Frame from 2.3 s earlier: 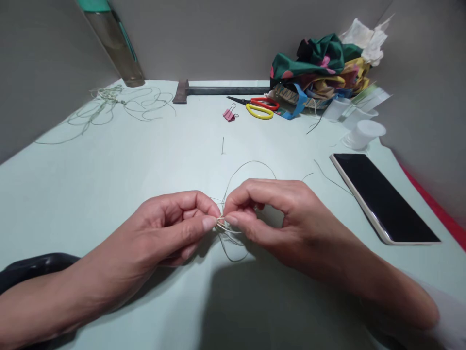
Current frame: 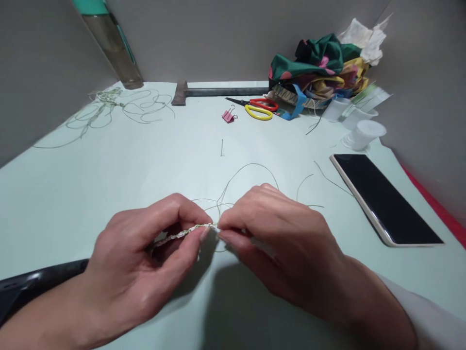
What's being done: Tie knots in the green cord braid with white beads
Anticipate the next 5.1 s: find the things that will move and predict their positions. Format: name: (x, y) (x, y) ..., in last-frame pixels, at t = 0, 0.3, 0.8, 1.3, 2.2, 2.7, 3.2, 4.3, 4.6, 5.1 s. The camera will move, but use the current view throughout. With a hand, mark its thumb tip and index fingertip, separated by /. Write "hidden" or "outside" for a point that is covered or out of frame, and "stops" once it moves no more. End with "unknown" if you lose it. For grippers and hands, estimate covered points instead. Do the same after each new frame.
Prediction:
green cord braid with white beads: (208, 227) (204, 227) (214, 224) (212, 212) (207, 205) (209, 203) (214, 206) (215, 219) (208, 206) (202, 197)
left hand: (211, 224)/(206, 242) (208, 222)/(203, 240) (229, 220)/(211, 238) (227, 212)/(210, 220) (224, 201)/(203, 215) (224, 205)/(203, 216) (220, 205)/(210, 219) (225, 222)/(210, 230) (224, 208)/(204, 218) (219, 201)/(198, 203)
right hand: (215, 228)/(225, 248) (224, 232)/(214, 256) (234, 221)/(216, 242) (234, 207)/(225, 222) (249, 194)/(229, 194) (223, 219)/(219, 233) (225, 203)/(221, 218) (253, 164)/(257, 174) (228, 94)/(229, 93) (205, 276)/(201, 285)

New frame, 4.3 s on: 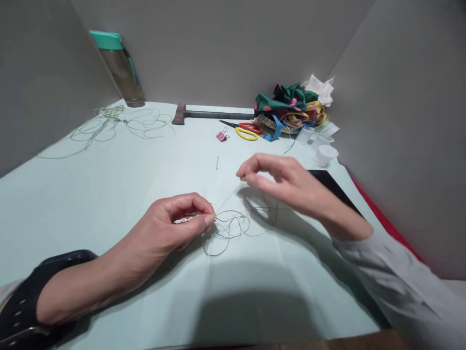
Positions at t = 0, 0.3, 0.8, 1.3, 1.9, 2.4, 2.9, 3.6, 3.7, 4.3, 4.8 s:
green cord braid with white beads: (216, 218) (210, 208) (205, 201) (204, 200) (206, 205) (210, 211) (211, 214) (210, 216) stops
left hand: (223, 219)/(211, 226) (224, 208)/(207, 217) (220, 203)/(202, 205) (223, 206)/(203, 201) (225, 202)/(207, 213) (225, 209)/(210, 218) (222, 211)/(211, 219) (222, 211)/(212, 223) (219, 212)/(210, 224) (224, 211)/(208, 226) (217, 212)/(203, 227)
right hand: (243, 177)/(246, 184) (225, 125)/(227, 127) (206, 267)/(202, 276) unknown

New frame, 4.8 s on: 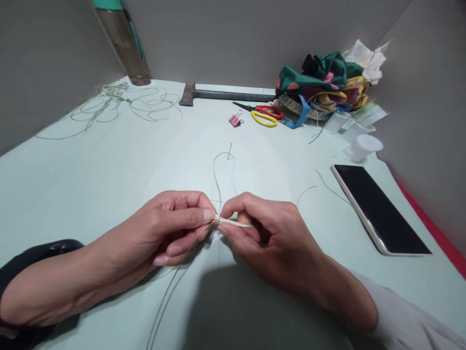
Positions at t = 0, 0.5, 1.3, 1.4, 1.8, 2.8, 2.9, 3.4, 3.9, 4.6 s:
left hand: (229, 214)/(210, 231) (229, 219)/(209, 234) (236, 225)/(220, 236) (236, 224)/(218, 232) (240, 207)/(231, 219) (224, 217)/(207, 233) (226, 220)/(210, 233) (229, 217)/(219, 229) (228, 228)/(212, 232) (234, 220)/(215, 230)
right hand: (219, 221)/(221, 230) (234, 221)/(233, 250) (230, 218)/(223, 234) (229, 217)/(221, 227) (228, 227)/(232, 236) (223, 224)/(229, 232) (224, 226)/(230, 235) (229, 221)/(236, 234) (226, 220)/(237, 235) (231, 216)/(231, 220)

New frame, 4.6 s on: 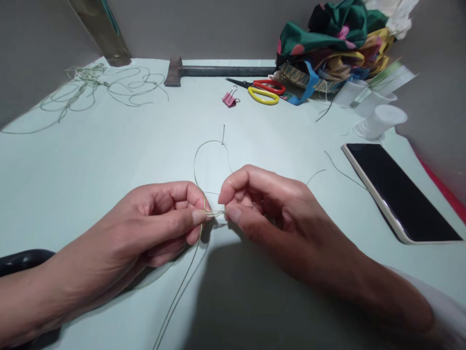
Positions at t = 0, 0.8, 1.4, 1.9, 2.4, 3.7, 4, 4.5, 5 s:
left hand: (227, 218)/(206, 230) (220, 212)/(204, 234) (214, 228)/(201, 233) (216, 227)/(205, 233) (214, 209)/(202, 230) (215, 209)/(200, 231) (215, 206)/(200, 226) (203, 220)/(196, 237) (217, 186)/(215, 201)
right hand: (224, 212)/(224, 217) (234, 203)/(214, 225) (223, 212)/(222, 229) (226, 209)/(213, 221) (236, 200)/(220, 222) (228, 231)/(204, 240) (234, 217)/(202, 213) (231, 216)/(202, 205) (240, 200)/(212, 213)

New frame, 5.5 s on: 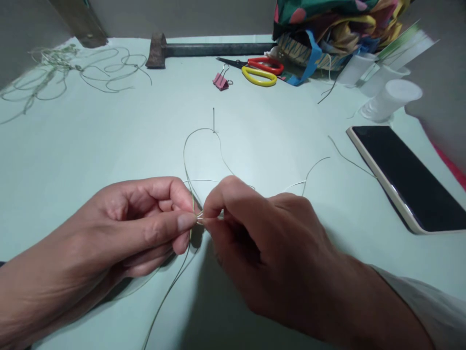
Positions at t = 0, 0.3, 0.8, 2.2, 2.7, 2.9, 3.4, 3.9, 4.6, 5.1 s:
left hand: (201, 213)/(186, 234) (205, 234)/(185, 235) unknown
right hand: (232, 196)/(214, 221) (218, 209)/(206, 220) (221, 226)/(214, 238) (211, 225)/(223, 259) (283, 233)/(311, 260) unknown

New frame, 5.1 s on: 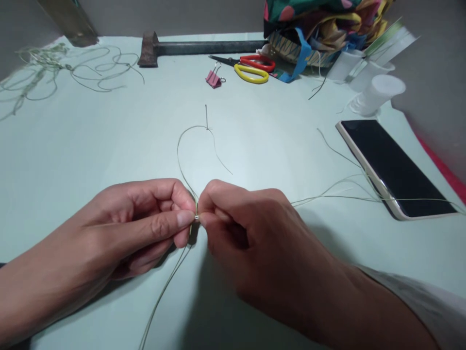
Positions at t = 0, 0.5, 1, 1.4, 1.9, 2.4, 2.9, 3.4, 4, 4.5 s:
green cord braid with white beads: (197, 217) (196, 219) (194, 219) (195, 221) (194, 223) (195, 219) (195, 219) (194, 218) (196, 219) (199, 230)
left hand: (206, 190)/(201, 213) (199, 231)/(187, 240) (194, 232)/(179, 242) (197, 219)/(183, 239) (198, 212)/(180, 240) (192, 227)/(174, 239) (200, 228)/(174, 238) (210, 221)/(178, 240) (204, 208)/(181, 235) (214, 228)/(176, 250)
right hand: (210, 224)/(215, 244) (208, 226)/(211, 244) (209, 225)/(197, 230) (215, 229)/(193, 225) (214, 224)/(195, 227) (209, 223)/(204, 234) (205, 229)/(223, 246) (206, 222)/(205, 243) (222, 181)/(206, 190) (195, 187)/(199, 199)

